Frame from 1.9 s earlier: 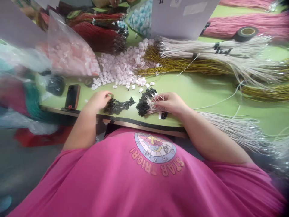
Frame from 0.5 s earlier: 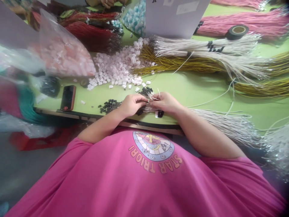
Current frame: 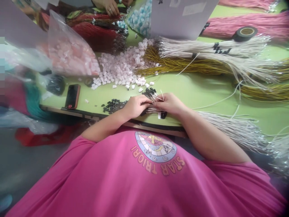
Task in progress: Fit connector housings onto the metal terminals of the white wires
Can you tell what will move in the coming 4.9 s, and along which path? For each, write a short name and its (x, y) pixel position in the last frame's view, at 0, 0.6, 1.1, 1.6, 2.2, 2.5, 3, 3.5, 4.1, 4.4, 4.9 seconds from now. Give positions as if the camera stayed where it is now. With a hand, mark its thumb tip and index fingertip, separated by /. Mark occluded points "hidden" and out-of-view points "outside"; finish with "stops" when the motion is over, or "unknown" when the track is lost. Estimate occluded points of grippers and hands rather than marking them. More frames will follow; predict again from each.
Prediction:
left hand: (150, 105)/(153, 105) (114, 100)/(113, 100) (147, 102)/(148, 101) (146, 103)/(148, 102) (149, 104)/(151, 104) (130, 98)/(133, 97) (116, 96)/(116, 95) (148, 100)/(149, 100) (148, 104)/(150, 102) (148, 103)/(151, 102) (140, 102)/(143, 99)
right hand: (154, 104)/(156, 107) (157, 104)/(156, 104) (155, 104)/(155, 106) (153, 103)/(157, 107) (153, 104)/(156, 108) (155, 104)/(152, 103) (155, 104)/(156, 106) (154, 104)/(155, 105) (155, 104)/(155, 106) (153, 104)/(154, 107) (154, 104)/(152, 102)

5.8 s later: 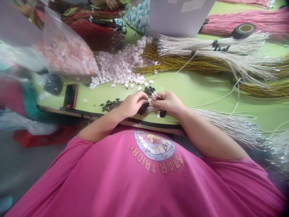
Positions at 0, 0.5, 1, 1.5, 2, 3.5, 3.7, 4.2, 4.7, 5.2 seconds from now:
left hand: (145, 101)/(148, 101) (146, 102)/(149, 101) (147, 102)/(149, 101) (148, 104)/(151, 102) (121, 96)/(122, 94) (146, 98)/(147, 99) (145, 101)/(146, 99) (145, 101)/(146, 99) (148, 103)/(151, 102) (121, 98)/(119, 99)

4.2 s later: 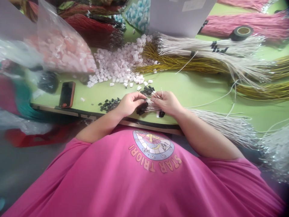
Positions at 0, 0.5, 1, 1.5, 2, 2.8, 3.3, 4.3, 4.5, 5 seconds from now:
left hand: (145, 101)/(146, 99) (147, 103)/(150, 102) (119, 98)/(117, 98) (120, 94)/(123, 92) (144, 97)/(145, 98) (146, 100)/(147, 101) (107, 99)/(108, 99) (146, 101)/(149, 98) (145, 100)/(148, 98) (147, 102)/(151, 101)

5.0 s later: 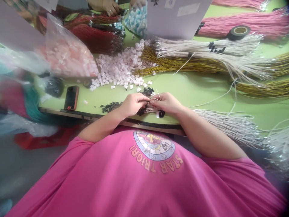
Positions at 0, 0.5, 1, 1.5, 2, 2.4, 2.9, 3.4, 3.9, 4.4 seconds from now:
left hand: (146, 103)/(150, 102) (147, 103)/(150, 102) (102, 108)/(102, 106) (127, 102)/(128, 100) (144, 101)/(144, 99) (145, 102)/(147, 100) (134, 100)/(138, 96) (110, 100)/(114, 98) (115, 101)/(115, 100) (144, 102)/(145, 99)
right hand: (150, 103)/(153, 107) (152, 103)/(153, 105) (151, 104)/(150, 104) (151, 103)/(151, 105) (152, 102)/(154, 107) (151, 102)/(155, 107) (152, 103)/(150, 100) (151, 103)/(151, 103) stops

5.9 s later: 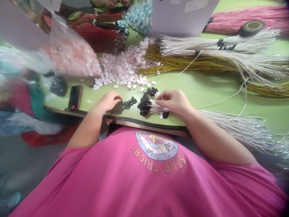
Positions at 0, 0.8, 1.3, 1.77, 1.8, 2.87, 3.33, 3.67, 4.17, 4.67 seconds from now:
white wire bundle with black connectors: (206, 116) (210, 117) (210, 116) (212, 116) (212, 116) (250, 107) (265, 103) (223, 99) (211, 104) (208, 100)
bunch of black connector housings: (124, 105) (124, 105) (124, 105) (124, 105) (124, 105) (131, 105) (135, 102) (131, 100) (124, 102) (117, 100)
left hand: (120, 100)/(121, 100) (148, 98)/(151, 97) (151, 101)/(154, 101) (152, 101)/(154, 101) (152, 101)/(154, 100) (131, 114)/(138, 105) (131, 108)/(132, 109) (130, 108)/(129, 110) (126, 94)/(128, 95) (101, 84)/(102, 88)

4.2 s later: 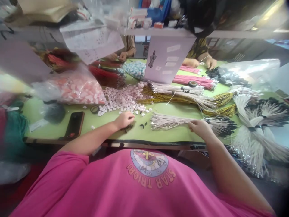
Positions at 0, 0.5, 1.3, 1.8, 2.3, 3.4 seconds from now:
bunch of black connector housings: (131, 125) (122, 123) (112, 123) (117, 122) (121, 121) (112, 124)
left hand: (134, 118)/(135, 119) (110, 110)/(111, 114) (112, 118)/(113, 116) (116, 117)/(118, 116) (119, 113)/(123, 112) (112, 119)/(113, 117)
right hand: (185, 123)/(186, 125) (121, 138)/(122, 121) (124, 122)/(125, 122) (123, 113)/(124, 116) (120, 109)/(120, 113) (125, 129)/(125, 124)

